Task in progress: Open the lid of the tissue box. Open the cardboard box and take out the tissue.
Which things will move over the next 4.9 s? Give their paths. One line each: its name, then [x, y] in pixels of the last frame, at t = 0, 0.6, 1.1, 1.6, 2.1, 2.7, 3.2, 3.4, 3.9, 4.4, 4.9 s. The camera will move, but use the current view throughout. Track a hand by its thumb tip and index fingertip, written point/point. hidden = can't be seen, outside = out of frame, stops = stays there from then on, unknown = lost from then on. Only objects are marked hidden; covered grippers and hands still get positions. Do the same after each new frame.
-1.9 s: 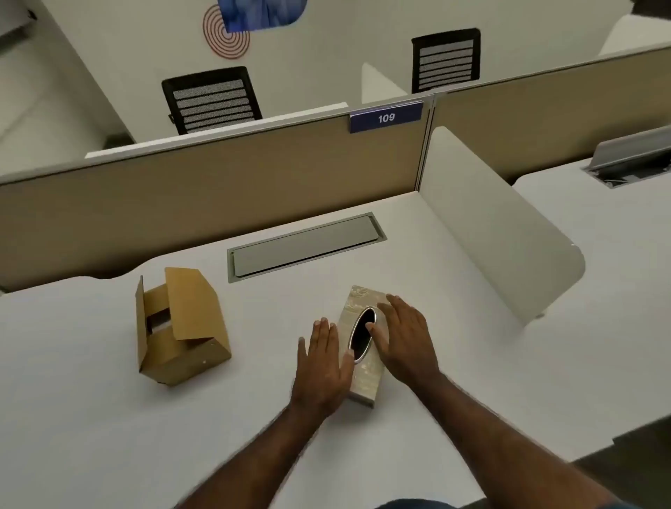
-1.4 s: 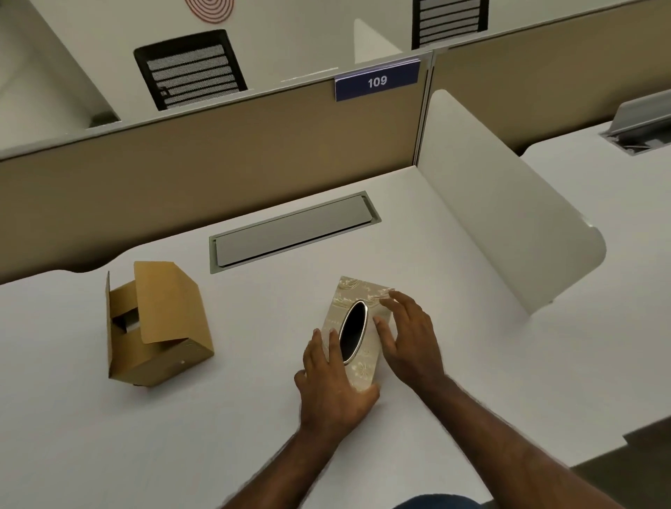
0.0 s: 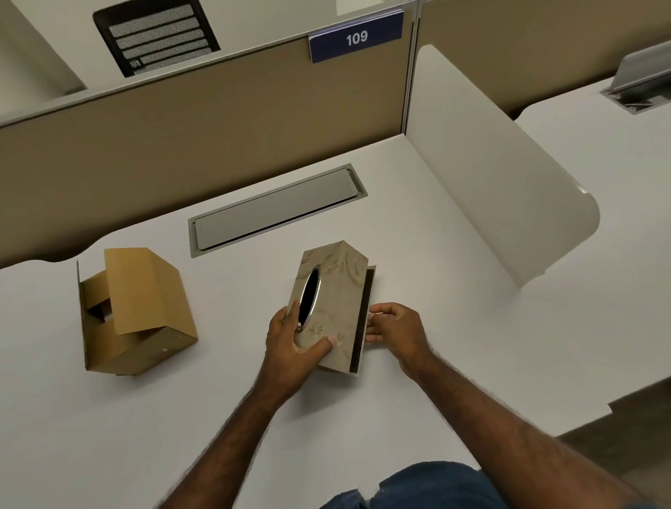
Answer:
beige patterned tissue box: [333, 304] [332, 297] [353, 288] stops
brown cardboard box: [134, 314] [134, 314] [134, 314] [134, 314] [134, 314] [130, 310] [132, 316] [141, 329] [171, 364] [161, 370] [165, 367]
left hand: [332, 337]/[302, 297] [289, 302]/[295, 297] [301, 268]/[307, 272] [276, 272]/[286, 289] [116, 327]/[110, 332] [87, 338]/[68, 330] [65, 360]/[71, 359] [67, 379]/[69, 375] [72, 447]/[79, 426] [59, 419]/[14, 392] [107, 362]/[102, 331]
right hand: [374, 318]/[370, 314] [385, 317]/[399, 304] [389, 323]/[406, 312] [391, 323]/[395, 329] [287, 338]/[286, 338] [126, 347]/[138, 318] [141, 324]/[147, 294] [150, 319]/[156, 296] [202, 347]/[221, 333] [188, 354]/[199, 328] [90, 418]/[110, 395]

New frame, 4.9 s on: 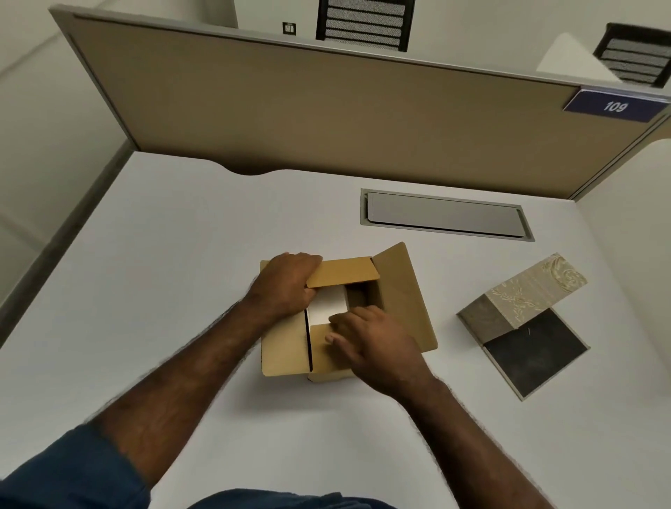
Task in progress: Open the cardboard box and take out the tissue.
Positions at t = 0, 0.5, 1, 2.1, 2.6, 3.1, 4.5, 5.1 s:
brown cardboard box: [344, 313] [343, 315] [348, 325] [350, 332] [350, 332] [349, 333] [351, 333] [329, 324]
stack of white tissues: [327, 305] [327, 305] [327, 305] [329, 323] [329, 321] [329, 322] [330, 314] [356, 275]
left hand: [318, 287]/[319, 257] [304, 251]/[300, 230] [304, 266]/[303, 256] [299, 269]/[298, 259] [301, 271]/[297, 257] [300, 271]/[298, 259] [296, 269]/[294, 259] [308, 253]/[306, 252]
right hand: [331, 332]/[333, 318] [345, 390]/[351, 385] [335, 438]/[340, 425] [317, 330]/[347, 323] [313, 333]/[338, 326] [314, 333]/[339, 326] [321, 308]/[337, 303] [358, 271]/[355, 267]

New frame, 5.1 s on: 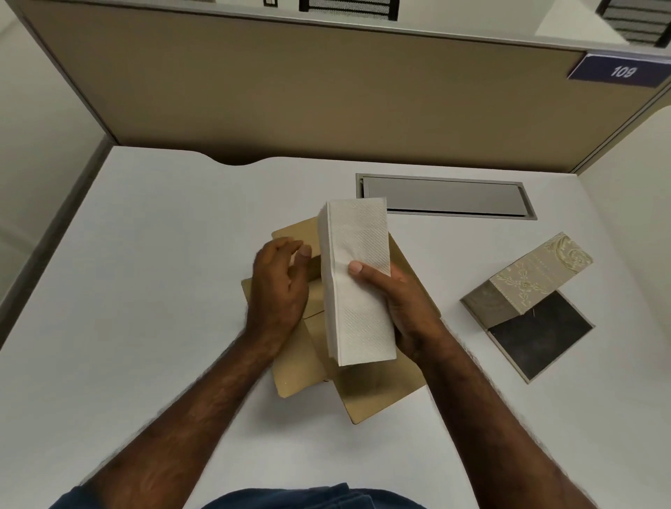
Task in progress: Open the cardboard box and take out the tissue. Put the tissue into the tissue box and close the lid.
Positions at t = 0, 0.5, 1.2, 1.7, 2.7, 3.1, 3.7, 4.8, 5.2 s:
beige patterned tissue box: [528, 300] [528, 300] [528, 300] [528, 300] [528, 300] [528, 300] [528, 300] [556, 299] [560, 305]
stack of white tissues: [358, 281] [442, 316] outside [658, 319] [633, 318] [651, 318] [615, 318] [619, 329] [640, 343]
left hand: [304, 250]/[302, 248] [416, 268]/[388, 246] [624, 321]/[560, 282] [571, 349]/[545, 341] [548, 337]/[530, 343] [555, 326]/[550, 332] [516, 319]/[506, 334] [564, 309]/[536, 276] [572, 331]/[560, 296]
right hand: [359, 268]/[354, 262] [417, 288]/[403, 278] [615, 328]/[588, 319] [601, 312]/[583, 314] [605, 305]/[592, 324] [637, 280]/[592, 287] [615, 287]/[595, 284] [583, 314]/[579, 315] [590, 313]/[592, 314]

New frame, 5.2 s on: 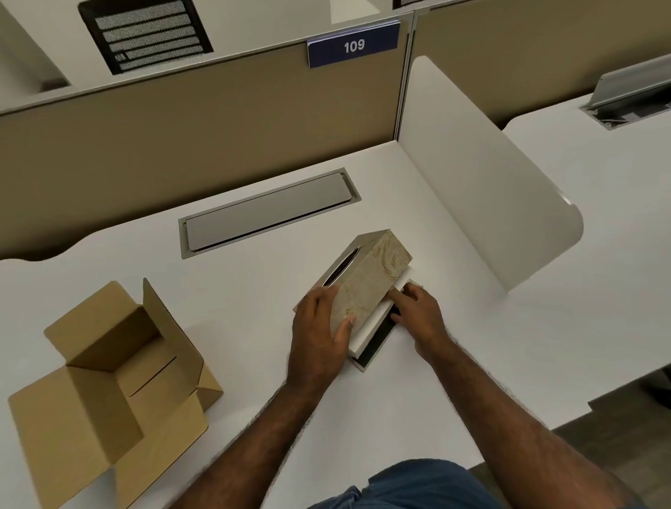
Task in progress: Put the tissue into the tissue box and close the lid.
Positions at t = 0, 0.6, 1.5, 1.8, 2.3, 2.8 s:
beige patterned tissue box: [356, 289] [359, 296] [369, 298] [372, 301] [366, 289] [362, 275]
stack of white tissues: [373, 318] [369, 339] [372, 293] [372, 293] [369, 285] [362, 274]
left hand: [351, 316]/[334, 287] [354, 325]/[339, 298] [376, 347]/[355, 313] [380, 360]/[363, 323] [352, 345]/[351, 311] [334, 319]/[331, 284]
right hand: [386, 285]/[391, 284] [394, 298]/[395, 301] [411, 323]/[405, 314] [428, 313]/[425, 306] [407, 295]/[413, 293] [386, 282]/[389, 291]

